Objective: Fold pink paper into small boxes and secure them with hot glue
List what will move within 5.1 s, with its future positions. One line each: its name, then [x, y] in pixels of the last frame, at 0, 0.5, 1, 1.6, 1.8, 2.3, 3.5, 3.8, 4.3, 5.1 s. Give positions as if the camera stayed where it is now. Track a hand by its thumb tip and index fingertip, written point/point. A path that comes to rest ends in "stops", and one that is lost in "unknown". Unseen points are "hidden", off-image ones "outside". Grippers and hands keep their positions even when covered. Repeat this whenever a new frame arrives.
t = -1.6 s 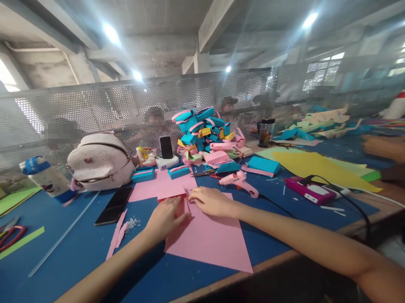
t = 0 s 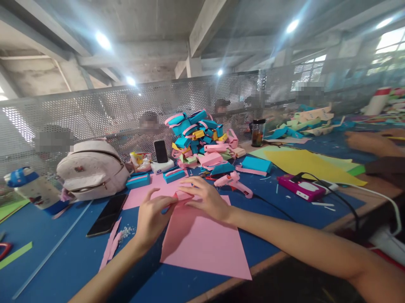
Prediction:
folded pink paper box: [181, 198] [180, 196] [180, 198] [171, 195] [170, 196] [169, 199] [169, 195] [168, 195] [170, 197] [167, 211]
pink hot glue gun: [232, 181] [232, 181] [232, 181] [232, 182] [228, 181] [211, 191] [213, 178] [223, 177] [229, 182] [229, 182]
left hand: [175, 201]/[179, 202] [174, 201]/[178, 200] [170, 205]/[181, 198] [164, 210]/[177, 200] [163, 210]/[175, 201] [163, 214]/[173, 203] [161, 209]/[169, 198] [161, 210]/[170, 199] [163, 209]/[171, 199] [168, 200]/[169, 201]
right hand: [184, 203]/[176, 189] [186, 199]/[176, 188] [189, 194]/[181, 179] [235, 190]/[234, 187] [227, 187]/[220, 184] [211, 196]/[210, 204] [211, 183]/[210, 186] [222, 183]/[223, 187] [237, 187]/[247, 191] [179, 215]/[179, 216]

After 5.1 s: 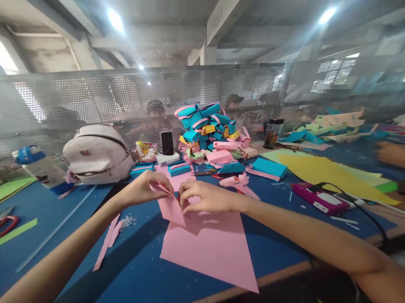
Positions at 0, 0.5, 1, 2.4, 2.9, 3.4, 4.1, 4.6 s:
folded pink paper box: [171, 206] [170, 201] [171, 197] [182, 180] stops
left hand: [174, 195]/[174, 196] [173, 191]/[172, 193] [177, 184]/[175, 187] [178, 197]/[164, 176] [179, 202]/[175, 185] [175, 198]/[178, 197] [172, 192]/[166, 175] [180, 201]/[162, 174]
right hand: [184, 212]/[184, 213] [180, 210]/[181, 211] [175, 206]/[177, 201] [183, 194]/[181, 190] [183, 193]/[183, 193] [182, 191]/[184, 194] [185, 188]/[187, 190] [185, 187]/[187, 192]

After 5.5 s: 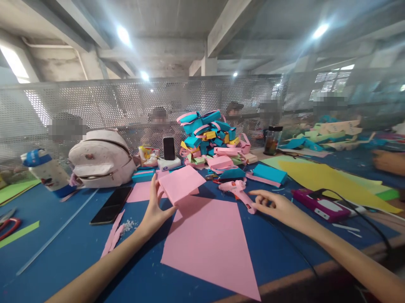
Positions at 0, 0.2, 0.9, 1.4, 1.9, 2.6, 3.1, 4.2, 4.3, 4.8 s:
pink hot glue gun: [237, 189] [236, 188] [222, 191] [206, 201] [202, 202] [200, 202] [203, 201] [211, 200] [211, 200] [216, 199]
left hand: [177, 203]/[156, 175] [179, 206]/[157, 175] [181, 208]/[159, 177] stops
right hand: [251, 203]/[248, 196] [240, 206]/[241, 202] [222, 201]/[220, 205] [212, 209]/[210, 217] [210, 206]/[210, 221] [209, 206]/[215, 222] [211, 204]/[219, 221] [220, 202]/[229, 220] [220, 202]/[229, 219] [223, 201]/[234, 219]

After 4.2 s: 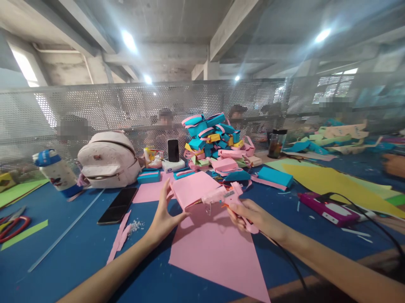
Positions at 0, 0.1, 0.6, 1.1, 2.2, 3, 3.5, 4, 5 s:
folded pink paper box: [193, 189] [193, 188] [193, 189] [193, 189] [191, 187] [180, 182] [184, 185] [188, 193] [189, 200]
pink hot glue gun: [228, 197] [229, 197] [234, 196] [238, 195] [239, 192] [239, 188] [243, 190] stops
left hand: [190, 210]/[171, 178] [190, 210]/[171, 178] [190, 211]/[171, 178] [190, 209]/[171, 178] [188, 208]/[168, 176] [180, 198]/[159, 176] [183, 203]/[162, 176] [184, 207]/[166, 177] [180, 201]/[168, 182]
right hand: [228, 203]/[237, 221] [229, 202]/[237, 220] [232, 201]/[242, 220] [234, 200]/[244, 219] [235, 198]/[239, 215] [238, 193]/[245, 200] unknown

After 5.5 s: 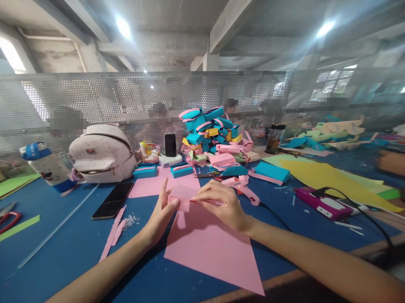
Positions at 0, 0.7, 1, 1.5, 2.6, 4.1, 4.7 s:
left hand: [175, 197]/[165, 179] [175, 195]/[165, 179] [175, 197]/[164, 177] [173, 194]/[163, 177] [185, 208]/[168, 175] [184, 205]/[165, 173] [187, 211]/[158, 174]
right hand: [199, 200]/[192, 199] [199, 199]/[193, 199] [200, 197]/[193, 199] [200, 199]/[195, 202] [203, 207]/[188, 210] [196, 208]/[190, 206] [195, 209]/[197, 205]

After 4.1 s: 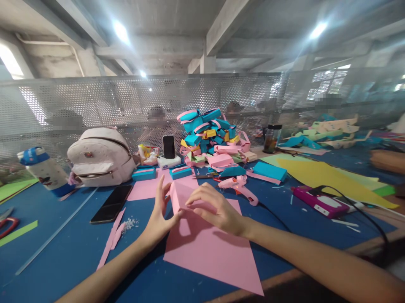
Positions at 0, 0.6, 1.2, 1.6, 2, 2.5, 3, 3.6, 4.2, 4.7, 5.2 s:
left hand: [183, 207]/[163, 175] [186, 213]/[157, 177] [187, 216]/[157, 178] [186, 218]/[156, 181] [185, 214]/[155, 179] [178, 204]/[153, 174] [178, 203]/[155, 173] [184, 207]/[160, 175] stops
right hand: [194, 210]/[188, 208] [193, 210]/[195, 207] [193, 210]/[195, 208] [193, 210]/[196, 209] [193, 209]/[196, 207] [196, 201]/[197, 201] [198, 201]/[199, 204] [196, 207]/[197, 209] stops

